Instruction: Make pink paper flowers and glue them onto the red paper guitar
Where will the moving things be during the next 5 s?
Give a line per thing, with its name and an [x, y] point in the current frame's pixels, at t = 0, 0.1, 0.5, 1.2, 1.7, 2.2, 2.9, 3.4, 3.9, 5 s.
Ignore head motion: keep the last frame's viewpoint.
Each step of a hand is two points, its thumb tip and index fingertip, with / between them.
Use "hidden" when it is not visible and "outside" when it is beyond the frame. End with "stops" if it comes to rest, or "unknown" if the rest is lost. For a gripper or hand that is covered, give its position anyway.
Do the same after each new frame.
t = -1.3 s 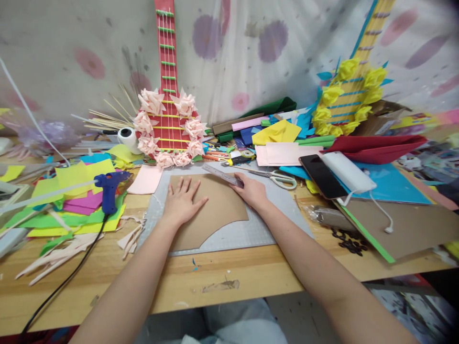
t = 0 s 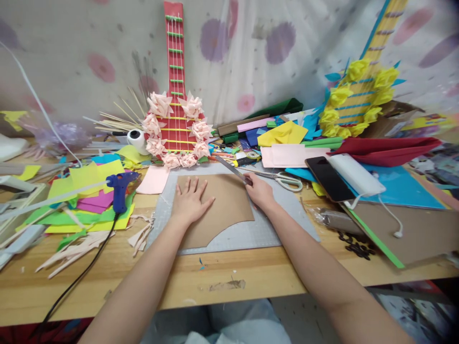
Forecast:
metal ruler: [231, 169] [232, 169] [230, 171] [242, 159] [244, 152] [247, 156] [245, 156] [245, 157] [244, 156] [233, 162]
right hand: [248, 185]/[243, 176] [248, 185]/[243, 176] [248, 186]/[242, 176] [252, 179]/[249, 170] [249, 173]/[244, 172] [248, 174]/[243, 174] [248, 175]/[244, 175] [248, 175]/[244, 175] [248, 175]/[244, 175] [243, 179]/[243, 176]

